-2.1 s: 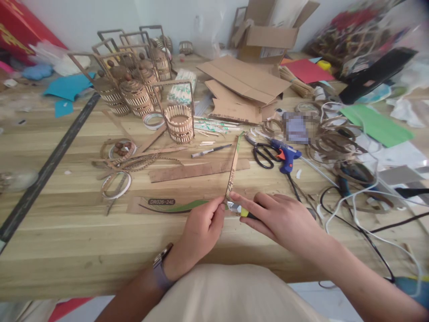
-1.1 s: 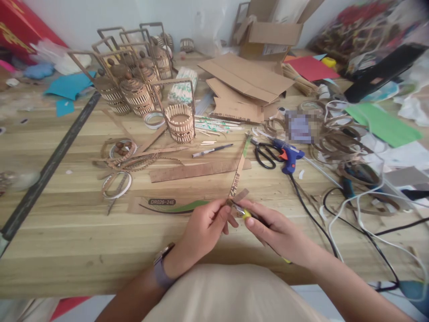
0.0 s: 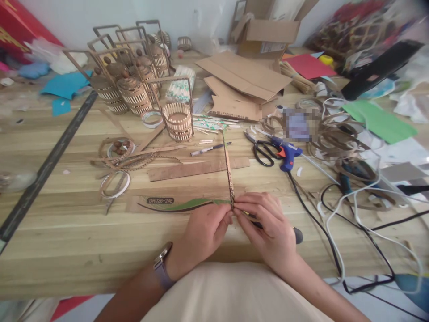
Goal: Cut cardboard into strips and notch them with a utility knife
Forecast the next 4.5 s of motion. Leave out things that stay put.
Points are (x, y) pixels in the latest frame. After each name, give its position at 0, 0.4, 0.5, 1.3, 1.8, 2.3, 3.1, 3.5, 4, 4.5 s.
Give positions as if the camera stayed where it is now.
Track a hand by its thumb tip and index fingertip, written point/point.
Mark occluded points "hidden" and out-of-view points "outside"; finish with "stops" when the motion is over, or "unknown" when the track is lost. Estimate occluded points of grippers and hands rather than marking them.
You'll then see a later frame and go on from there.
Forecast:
narrow cardboard strip with green print: (229, 176) (228, 178) (228, 178) (234, 176) (231, 177) (234, 178) (233, 181) (236, 182) stops

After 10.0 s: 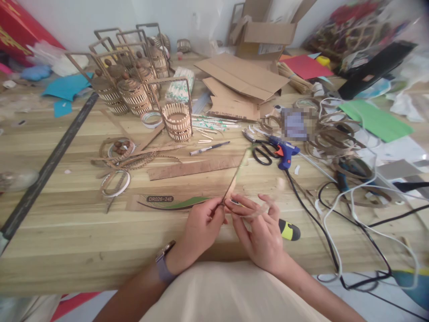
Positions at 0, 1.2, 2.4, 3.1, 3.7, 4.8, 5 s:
black and yellow utility knife: (286, 230) (286, 230) (248, 216) stops
left hand: (223, 207)/(228, 216) (226, 208)/(235, 214) (223, 204)/(222, 221) (224, 207)/(222, 225) stops
right hand: (236, 211)/(230, 212) (239, 209)/(232, 211) (238, 218)/(232, 200) (239, 219)/(234, 209) (238, 222)/(238, 214) (238, 223)/(236, 213) (239, 224)/(234, 212)

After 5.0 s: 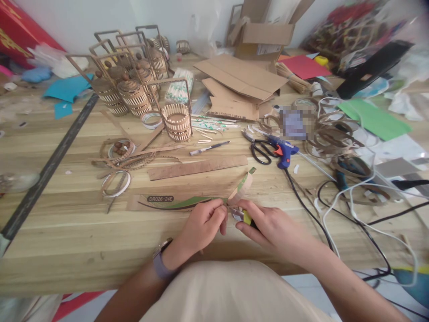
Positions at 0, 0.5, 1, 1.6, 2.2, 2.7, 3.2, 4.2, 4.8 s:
black and yellow utility knife: (248, 217) (249, 219) (250, 219) (268, 245) (251, 218) (249, 217) (266, 244) (250, 217) (252, 217)
left hand: (223, 207)/(221, 226) (224, 206)/(221, 224) (224, 209)/(221, 225) (225, 208)/(222, 223) (225, 208)/(223, 223) (225, 209)/(222, 225) (227, 203)/(227, 220) stops
right hand: (239, 222)/(234, 211) (239, 222)/(231, 207) (237, 219)/(228, 204) (235, 214)/(226, 202) (236, 218)/(225, 200) (234, 218)/(228, 209) (240, 208)/(230, 207) (236, 217)/(230, 206) (237, 218)/(229, 200)

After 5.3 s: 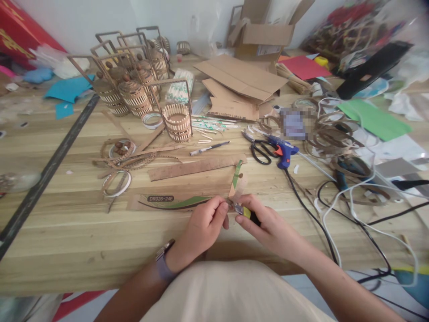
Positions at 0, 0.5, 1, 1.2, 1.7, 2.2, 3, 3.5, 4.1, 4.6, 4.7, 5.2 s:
narrow cardboard strip with green print: (232, 191) (233, 191) (229, 190) (230, 190) (233, 190) (232, 190) (233, 193) (223, 187) (232, 192) (229, 196) (229, 196) (231, 192)
black and yellow utility knife: (252, 216) (266, 236) (251, 218) (251, 218) (254, 215) (252, 219) (268, 246) (247, 212) (288, 232) stops
left hand: (228, 203)/(228, 218) (230, 204)/(230, 215) (229, 202)/(227, 213) (229, 202)/(227, 215) (229, 204)/(227, 215) (228, 205)/(228, 213) (230, 210)/(234, 215) (223, 198)/(225, 205) (229, 208)/(232, 216) (231, 212)/(236, 216) (233, 213)/(237, 213) (229, 209)/(236, 213)
right hand: (237, 216)/(232, 208) (243, 205)/(234, 203) (236, 218)/(233, 203) (237, 219)/(234, 205) (239, 214)/(234, 202) (237, 219)/(233, 198) (243, 211)/(233, 209) (237, 214)/(235, 200) (236, 206)/(230, 210) (243, 204)/(238, 207) (242, 205)/(237, 210) (240, 211)/(232, 212)

